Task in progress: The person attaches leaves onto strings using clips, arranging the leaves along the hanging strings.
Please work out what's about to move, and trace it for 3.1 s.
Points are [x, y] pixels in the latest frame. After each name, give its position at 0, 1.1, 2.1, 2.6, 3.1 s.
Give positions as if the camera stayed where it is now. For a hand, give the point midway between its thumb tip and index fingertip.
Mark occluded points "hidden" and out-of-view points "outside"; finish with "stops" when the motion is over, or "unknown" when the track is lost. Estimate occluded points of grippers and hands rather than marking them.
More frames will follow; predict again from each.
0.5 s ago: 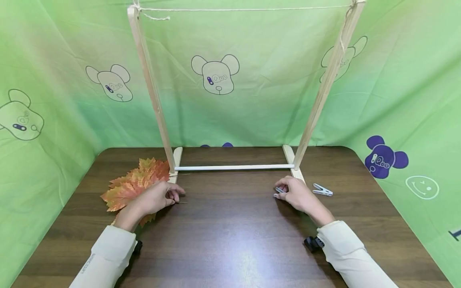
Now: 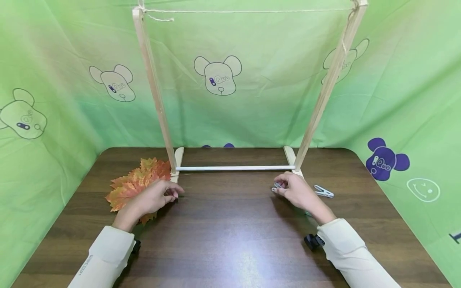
orange maple leaf: [137, 190] [140, 197] [162, 190] [171, 175] [177, 163]
pale gray-blue clothespin: [278, 187] [269, 170] [265, 148] [262, 126] [253, 112]
left hand: [191, 195] [197, 183] [209, 160] [209, 136] [209, 117]
right hand: [286, 186] [278, 170] [275, 145] [270, 124] [262, 109]

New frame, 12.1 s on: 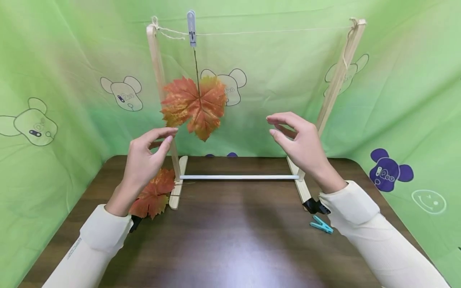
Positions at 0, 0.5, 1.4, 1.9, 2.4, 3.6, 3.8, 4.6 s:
orange maple leaf: [153, 194] [153, 194] [153, 194] [153, 194] [153, 194] [150, 187] stops
left hand: [187, 134] [191, 156] [195, 179] [196, 188] [197, 192] stops
right hand: [281, 125] [292, 146] [312, 170] [320, 180] [326, 184] [329, 195] [330, 196] [330, 200]

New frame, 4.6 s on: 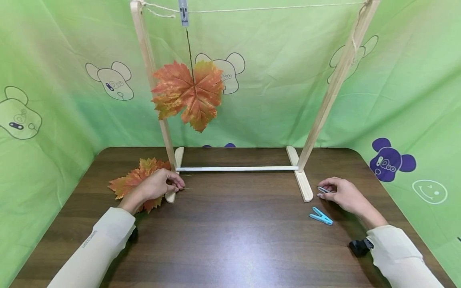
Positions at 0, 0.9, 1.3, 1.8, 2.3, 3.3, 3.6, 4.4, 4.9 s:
orange maple leaf: [140, 183] [138, 185] [135, 187] [135, 190] [143, 195] [167, 195] [177, 196] [197, 189] [207, 182]
pale gray-blue clothespin: [324, 191] [322, 187] [322, 185] [320, 182] [315, 173] [298, 153] [293, 149] [281, 132] [280, 122]
left hand: [193, 188] [192, 187] [192, 186] [193, 184] [200, 180] [217, 168] [223, 166] [237, 154] [241, 140]
right hand: [331, 192] [329, 186] [331, 183] [329, 180] [326, 173] [307, 153] [302, 149] [291, 131] [290, 119]

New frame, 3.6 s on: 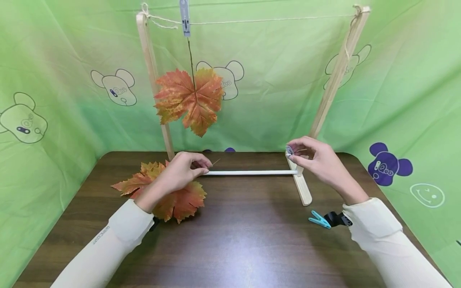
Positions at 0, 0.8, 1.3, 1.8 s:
orange maple leaf: [177, 198] [197, 191] [207, 184] [219, 171]
pale gray-blue clothespin: [290, 153] [278, 136] [277, 126] [274, 111]
left hand: [222, 169] [236, 157] [240, 144] [247, 125]
right hand: [300, 152] [288, 135] [288, 123] [286, 108]

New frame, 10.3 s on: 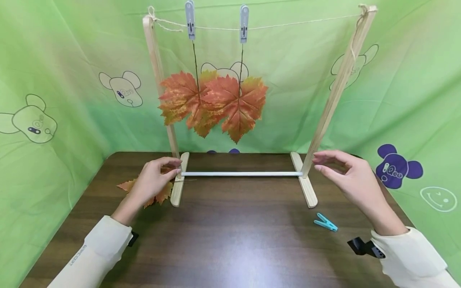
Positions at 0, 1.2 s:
left hand: [193, 166] [195, 177]
right hand: [326, 162] [323, 192]

